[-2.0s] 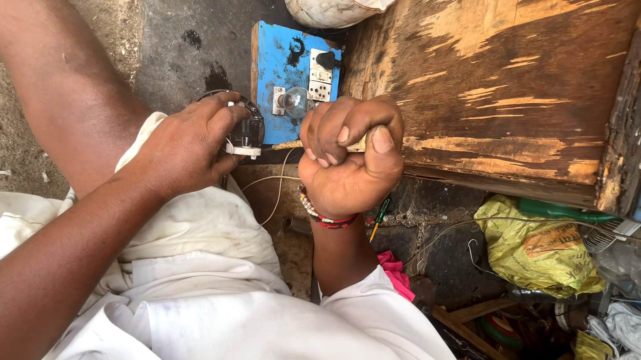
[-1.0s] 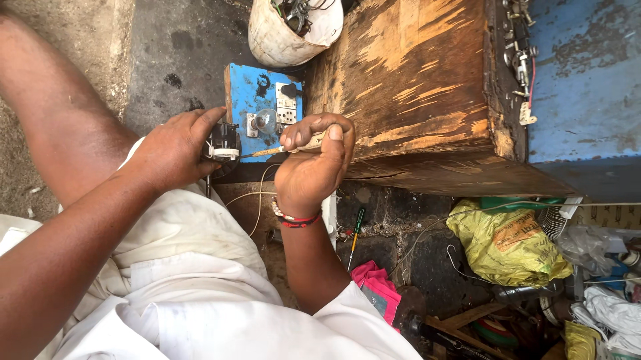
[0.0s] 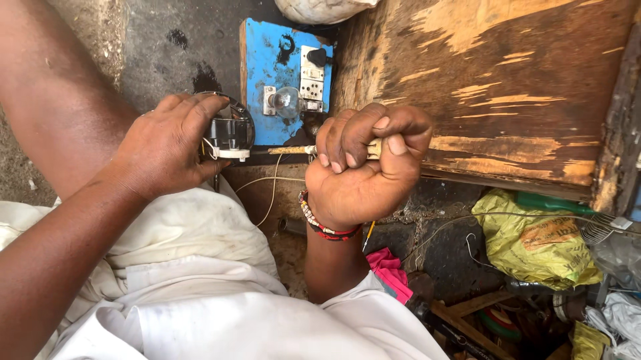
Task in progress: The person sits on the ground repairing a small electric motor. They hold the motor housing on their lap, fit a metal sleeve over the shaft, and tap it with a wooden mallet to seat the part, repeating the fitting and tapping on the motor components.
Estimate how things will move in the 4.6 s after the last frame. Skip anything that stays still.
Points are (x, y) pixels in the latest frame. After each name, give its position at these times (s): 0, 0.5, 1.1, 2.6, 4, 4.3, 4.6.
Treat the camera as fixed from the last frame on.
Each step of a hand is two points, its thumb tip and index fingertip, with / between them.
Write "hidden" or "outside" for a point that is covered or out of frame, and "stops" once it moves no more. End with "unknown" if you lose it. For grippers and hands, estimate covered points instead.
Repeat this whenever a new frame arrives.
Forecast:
screwdriver with pale yellow handle: (325, 150) (319, 174) (313, 176) (315, 150) hidden (314, 201) (313, 177)
left hand: (219, 164)/(223, 94) (223, 163)/(222, 92) (226, 163)/(223, 89) (228, 172)/(224, 103) (220, 179)/(223, 105) (226, 179)/(223, 104) (221, 176)/(220, 101)
right hand: (392, 136)/(380, 135) (381, 155)/(376, 145) (375, 159)/(369, 150) (402, 179)/(387, 175) unknown

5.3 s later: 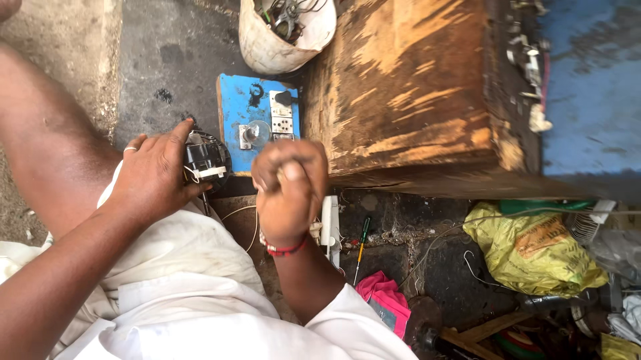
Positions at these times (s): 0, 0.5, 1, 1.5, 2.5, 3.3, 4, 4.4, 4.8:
screwdriver with pale yellow handle: (263, 170) (256, 160) (249, 177) (241, 178) (260, 155) (263, 137) (276, 125) (286, 134) (279, 124)
hollow metal cylinder: (276, 252) (276, 252) (276, 252) hidden hidden (274, 253) (421, 155) (335, 123) (432, 91)
left hand: (209, 189)/(188, 117) (246, 175)/(240, 150) (216, 194)/(217, 127) (209, 183)/(211, 130) (266, 166)/(253, 150) (267, 159)/(260, 145) (277, 149)/(262, 142) (283, 155)/(268, 145) (278, 151)/(263, 141)
right hand: (292, 166)/(285, 158) (279, 128)/(259, 121) (280, 135)/(263, 128) (264, 133)/(248, 132) (279, 130)/(259, 118) (276, 262)/(275, 242) (382, 160)/(430, 115) (338, 136)/(345, 90) (367, 105)/(413, 56)

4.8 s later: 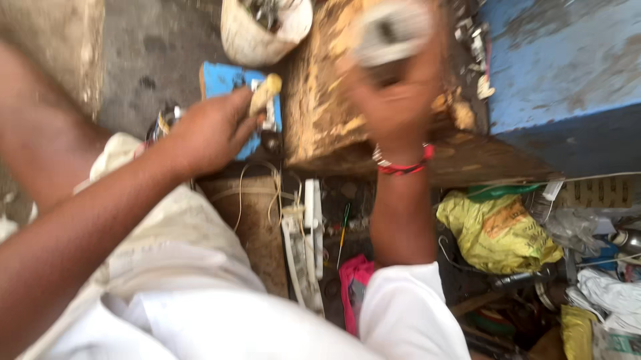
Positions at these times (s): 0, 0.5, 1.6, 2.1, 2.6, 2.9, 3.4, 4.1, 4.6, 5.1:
screwdriver with pale yellow handle: (262, 96) (263, 100) (249, 98) (252, 98) (254, 100) (257, 103) (265, 111) (272, 113) (274, 117) (280, 121)
hollow metal cylinder: (389, 42) (399, 64) (428, 101) (425, 105) (420, 107) (417, 106) (478, 75) (463, 77) (379, 88) (340, 97)
left hand: (261, 120)/(248, 112) (263, 124)/(252, 116) (254, 121)/(243, 114) (255, 121)/(242, 114) (256, 123)/(242, 116) (258, 127)/(245, 120) (263, 133)/(248, 126) (268, 133)/(254, 124) (271, 138)/(261, 128) (274, 137)/(261, 129)
right hand: (339, 64)/(373, 19) (371, 66)/(407, 45) (382, 107)/(423, 82) (380, 111)/(418, 86) (376, 113)/(413, 88) (373, 115)/(407, 92) (375, 84)/(418, 51) (371, 95)/(403, 63) (358, 91)/(375, 63) (344, 114)/(354, 75)

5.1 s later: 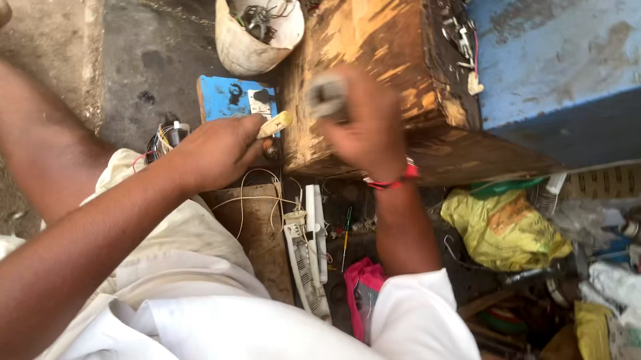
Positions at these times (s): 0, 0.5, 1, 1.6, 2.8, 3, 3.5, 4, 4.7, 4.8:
screwdriver with pale yellow handle: (272, 126) (264, 115) (271, 124) (269, 118) (275, 121) (276, 120) (280, 125) (275, 123) (278, 141) (280, 138)
hollow metal cylinder: (329, 99) (489, 76) (302, 102) (479, 82) (311, 105) (489, 81) (306, 103) (267, 240) (270, 235) (270, 235)
left hand: (267, 142)/(254, 135) (263, 137)/(248, 129) (268, 143)/(255, 134) (266, 138)/(252, 131) (270, 142)/(257, 132) (270, 139)/(257, 129) (271, 145)/(262, 133) (270, 141)/(253, 131) (268, 160)/(263, 137) (254, 155)/(250, 131)
right hand: (334, 116)/(341, 76) (370, 74)/(400, 54) (330, 104)/(350, 71) (368, 87)/(407, 64) (335, 113)/(354, 85) (394, 89)/(419, 74) (326, 120)/(339, 97) (269, 249)/(273, 233) (295, 140)/(296, 117) (299, 131)/(295, 116)

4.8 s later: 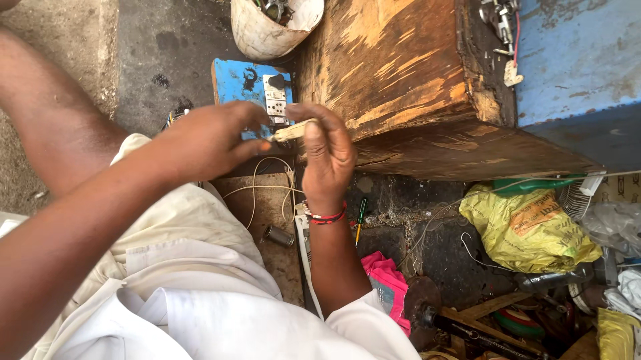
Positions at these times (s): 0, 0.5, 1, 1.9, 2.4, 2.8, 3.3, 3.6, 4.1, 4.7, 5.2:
screwdriver with pale yellow handle: (290, 132) (323, 138) (283, 121) (275, 120) (256, 124) (254, 124) (252, 119) (251, 116) (249, 111) (239, 101) (244, 103)
left hand: (263, 149)/(260, 122) (160, 144)/(154, 126) (140, 150)/(132, 133) (147, 150)/(140, 134) (202, 145)/(200, 123) (232, 146)/(227, 105) (249, 133)/(241, 85) (251, 132)/(249, 117) (259, 132)/(246, 120) (252, 120)/(243, 114) (256, 124)/(244, 116)
right hand: (311, 125)/(308, 108) (373, 123)/(359, 102) (335, 98)/(296, 107) (319, 93)/(286, 102) (283, 98)/(252, 110) (275, 98)/(246, 110) (239, 91)/(227, 104) (234, 87)/(225, 99) (286, 109)/(263, 100) (309, 160)/(295, 159) (270, 228)/(278, 222)

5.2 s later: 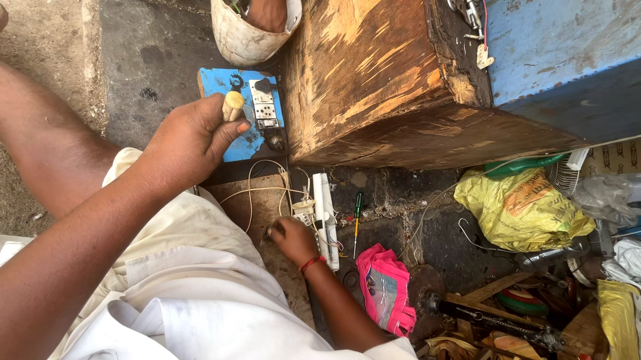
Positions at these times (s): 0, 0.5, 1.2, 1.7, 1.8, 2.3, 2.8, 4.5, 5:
screwdriver with pale yellow handle: (231, 107) (245, 115) (260, 109) (259, 107) (265, 118) (275, 120) (271, 122) (288, 150) (276, 133)
hollow metal cylinder: (272, 232) (277, 237) (445, 87) (445, 68) (291, 102) (387, 63) (516, 96) (300, 128) (487, 112)
left hand: (245, 127)/(233, 120) (255, 134)/(240, 123) (266, 130)/(246, 121) (265, 130)/(245, 121) (270, 136)/(251, 126) (276, 143)/(260, 132) (276, 143)/(257, 134) (277, 159)/(277, 141) (276, 153)/(270, 134)
right hand: (270, 230)/(276, 224) (279, 244)/(282, 227) (376, 89)/(422, 58) (356, 78)/(380, 43) (320, 106)/(324, 75) (353, 93)/(379, 54) (382, 87)/(407, 77) (320, 127)/(318, 94) (402, 108)/(437, 86)

